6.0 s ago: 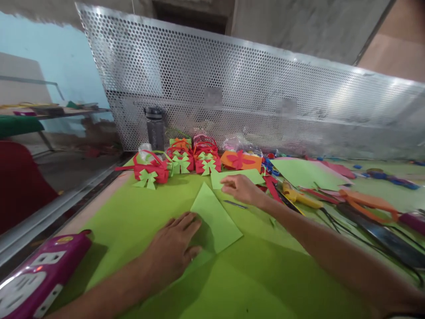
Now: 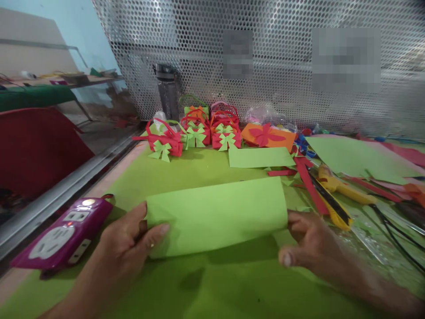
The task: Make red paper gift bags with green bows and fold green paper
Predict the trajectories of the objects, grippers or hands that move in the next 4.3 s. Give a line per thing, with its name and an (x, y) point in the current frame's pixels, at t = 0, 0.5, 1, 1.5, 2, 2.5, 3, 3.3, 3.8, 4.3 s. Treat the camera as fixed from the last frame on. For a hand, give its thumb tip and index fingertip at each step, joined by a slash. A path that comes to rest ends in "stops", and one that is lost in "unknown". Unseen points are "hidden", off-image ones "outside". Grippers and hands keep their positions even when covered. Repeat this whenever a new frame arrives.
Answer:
green paper sheet: (216, 217) (226, 248) (219, 224) (222, 234) (222, 232) (220, 231) (220, 233) (222, 233) stops
left hand: (168, 228)/(163, 228) (174, 259)/(181, 259) (178, 230)/(163, 195) (178, 235)/(175, 199) (177, 231)/(184, 208) (175, 228)/(184, 212) (170, 231)/(175, 232) (231, 258)/(221, 217) (236, 272)/(223, 224) (234, 274)/(223, 223)
right hand: (274, 258)/(252, 219) (261, 260)/(266, 258) (260, 222)/(268, 190) (262, 233)/(250, 224) (261, 230)/(252, 217) (262, 229)/(252, 217) (259, 227)/(252, 225) (258, 230)/(249, 226) (256, 227)/(250, 220) (257, 225)/(251, 218)

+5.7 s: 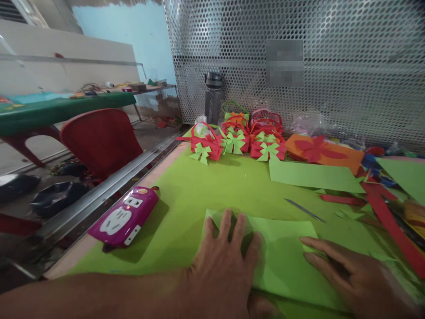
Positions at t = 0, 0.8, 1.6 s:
right hand: (307, 252)/(297, 241) (307, 251)/(297, 241) (321, 265)/(322, 278)

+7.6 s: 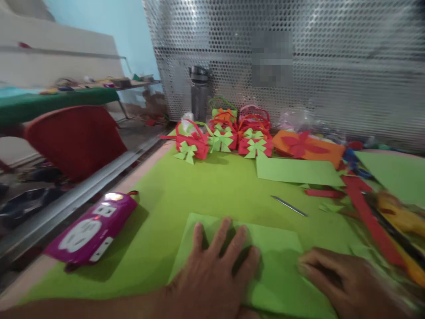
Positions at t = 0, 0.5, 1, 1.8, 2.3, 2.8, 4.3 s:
green paper sheet: (249, 261) (237, 255) (236, 255) (243, 257) (241, 258) (241, 256) (240, 217)
left hand: (254, 315)/(255, 253) outside/(258, 257) outside/(260, 257) outside/(262, 263) outside/(248, 289) outside/(243, 291) (222, 205)/(210, 209)

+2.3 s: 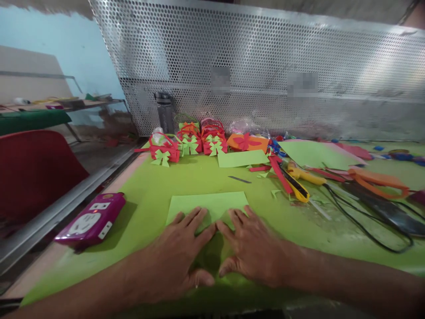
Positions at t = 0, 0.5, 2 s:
green paper sheet: (209, 211) (209, 211) (203, 185)
left hand: (212, 281)/(215, 227) (209, 293)/(211, 227) (190, 178)/(184, 187)
right hand: (217, 272)/(219, 222) (222, 272)/(219, 223) (228, 183)/(241, 181)

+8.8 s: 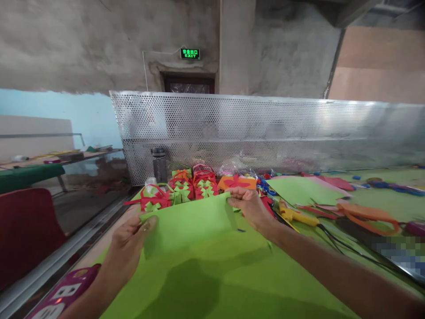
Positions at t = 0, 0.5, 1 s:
green paper sheet: (189, 223) (200, 243) (201, 275)
right hand: (226, 200)/(226, 194) (247, 247)/(245, 256) (254, 292)/(246, 304)

